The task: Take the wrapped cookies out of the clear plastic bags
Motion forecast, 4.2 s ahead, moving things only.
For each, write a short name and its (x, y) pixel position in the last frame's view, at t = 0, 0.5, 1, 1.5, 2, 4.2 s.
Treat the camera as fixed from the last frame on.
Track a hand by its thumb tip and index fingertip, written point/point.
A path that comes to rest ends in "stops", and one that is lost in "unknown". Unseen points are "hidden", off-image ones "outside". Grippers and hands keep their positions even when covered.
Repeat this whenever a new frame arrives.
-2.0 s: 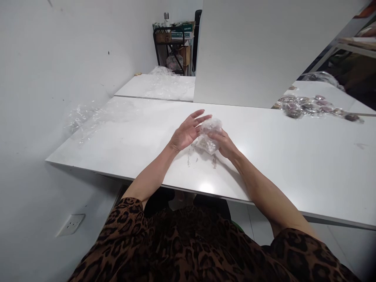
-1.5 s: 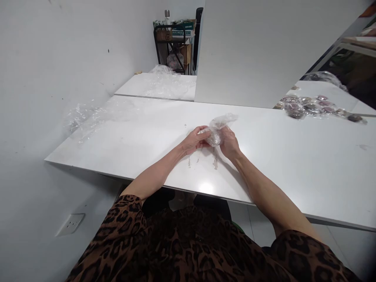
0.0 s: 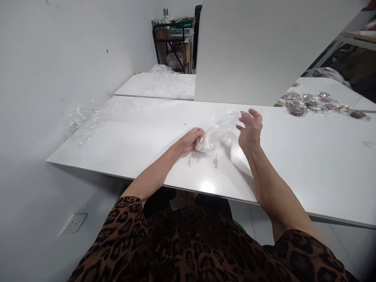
clear plastic bag: (216, 133) (202, 123) (196, 130) (210, 142) (228, 138) (208, 174)
left hand: (208, 131)/(201, 133) (191, 119)/(188, 126) (168, 113)/(177, 124) (200, 120)/(198, 127) (213, 138)/(210, 135) (211, 134)/(204, 131)
right hand: (241, 112)/(246, 111) (211, 127)/(215, 135) (205, 135)/(214, 123) (228, 116)/(226, 127) unknown

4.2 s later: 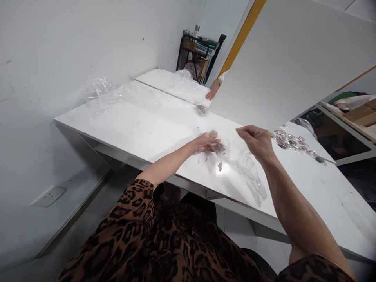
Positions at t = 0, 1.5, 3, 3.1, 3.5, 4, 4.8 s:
clear plastic bag: (242, 163) (298, 109) (122, 87) (122, 87) (122, 87) (122, 87) hidden
clear plastic bag: (201, 110) (201, 110) (200, 109) (200, 109) (211, 114) (211, 134) (225, 132)
wrapped brown square cookie: (219, 147) (226, 165) stops
wrapped pale round cookie: (213, 135) (218, 141) stops
left hand: (224, 141)/(217, 137) (228, 136)/(218, 117) (181, 116)/(172, 108) (181, 116)/(172, 108) (195, 121)/(192, 119) (213, 126)/(210, 130) (208, 118)/(215, 117)
right hand: (236, 131)/(236, 136) (354, 48)/(343, 63) (198, 116)/(203, 110) (198, 116)/(203, 111) (212, 114)/(213, 123) (213, 140)/(212, 136) (233, 132)/(225, 133)

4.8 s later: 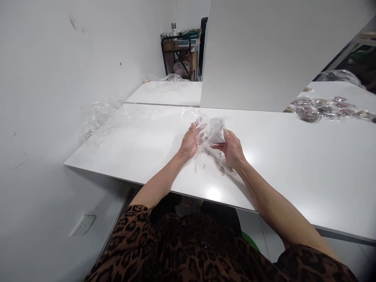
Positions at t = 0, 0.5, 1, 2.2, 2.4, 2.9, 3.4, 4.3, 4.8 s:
clear plastic bag: (211, 133) (211, 137) (218, 142) (228, 151) (227, 149) (222, 151) (208, 145) (212, 142) (219, 130)
wrapped brown square cookie: hidden hidden hidden (224, 152) (224, 152) (224, 152) (216, 147) (207, 133) (220, 126)
left hand: (193, 122)/(201, 117) (188, 119)/(197, 118) (193, 124)/(195, 127) (217, 160)/(214, 157) (209, 146)/(202, 138) (206, 136)/(205, 139) (207, 98)/(203, 108) (221, 115)/(216, 116) (244, 101)/(233, 102)
right hand: (223, 129)/(218, 132) (224, 138)/(226, 120) (244, 121)/(233, 130) (262, 116)/(240, 118) (267, 113)/(242, 115) (265, 125)/(237, 125) (267, 112)/(229, 127) (246, 123)/(229, 130) (224, 132)/(225, 124)

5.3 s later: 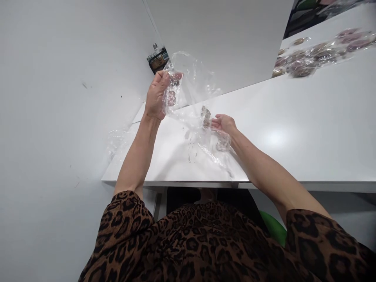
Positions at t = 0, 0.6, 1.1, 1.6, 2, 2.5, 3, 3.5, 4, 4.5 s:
clear plastic bag: (193, 102) (169, 70) (138, 99) (142, 133) stops
wrapped brown square cookie: (222, 145) (222, 145) (222, 145) (222, 145) (222, 145) (222, 148) (201, 139) (188, 140) (181, 140) (182, 142)
wrapped dark round cookie: (206, 123) (199, 146) (199, 146) (199, 146) (199, 146) (200, 148) (192, 141) (187, 141) (181, 137) (183, 139)
wrapped brown square cookie: (205, 114) (210, 137) (210, 137) (210, 137) (210, 137) (210, 137) (208, 137) (207, 137) (206, 137) (212, 130)
left hand: (162, 63)/(170, 74) (130, 36)/(143, 35) (94, 102)/(106, 102) (137, 136)/(124, 137) (194, 144)/(190, 132) (205, 151)/(201, 145) (198, 143)/(192, 139) (193, 140)/(194, 138) (189, 136)/(186, 134) (183, 134)/(185, 133)
right hand: (211, 116)/(213, 114) (214, 112)/(217, 113) (216, 115)/(218, 114) (215, 116)/(216, 115) (216, 128)/(219, 127) (219, 153)/(229, 151) (205, 142)/(208, 140) (189, 140)/(196, 140) (200, 141)/(203, 132) (209, 125)/(208, 123)

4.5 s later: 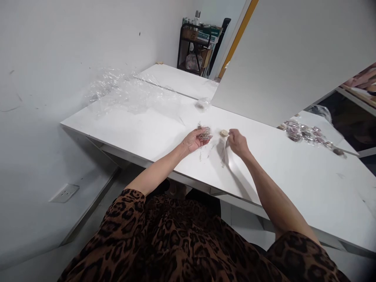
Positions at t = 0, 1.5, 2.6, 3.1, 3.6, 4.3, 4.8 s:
clear plastic bag: (202, 104) (202, 104) (202, 104) (202, 104) (202, 104) (226, 129) (232, 134)
wrapped brown square cookie: (205, 136) (223, 145) hidden hidden hidden hidden hidden
wrapped pale round cookie: (224, 133) (224, 143) hidden hidden hidden hidden hidden
wrapped dark round cookie: (204, 134) (222, 144) hidden hidden hidden hidden hidden
wrapped brown square cookie: (227, 139) (222, 148) hidden hidden hidden hidden hidden
left hand: (206, 129)/(207, 128) (222, 145)/(218, 139) (223, 139)/(221, 135) (220, 139)/(221, 137) (213, 133)/(217, 132) unknown
right hand: (229, 135)/(226, 132) (229, 136)/(220, 139) unknown

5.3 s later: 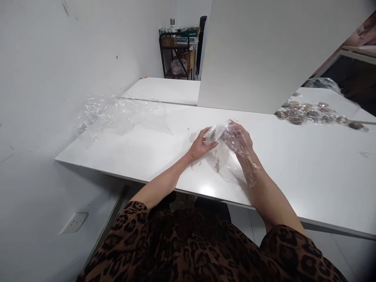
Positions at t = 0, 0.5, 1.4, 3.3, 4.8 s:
clear plastic bag: (229, 141) (223, 144) (205, 162) (233, 167) (285, 116)
wrapped cookies: hidden (203, 138) (196, 145) (204, 146) (221, 160)
left hand: (219, 143)/(210, 128) (205, 131)/(203, 130) (195, 125)/(200, 131) (208, 136)/(205, 129) (206, 128)/(209, 125)
right hand: (229, 122)/(231, 127) (239, 118)/(245, 122) (205, 141)/(204, 133) (228, 129)/(226, 127) (303, 86)/(313, 71)

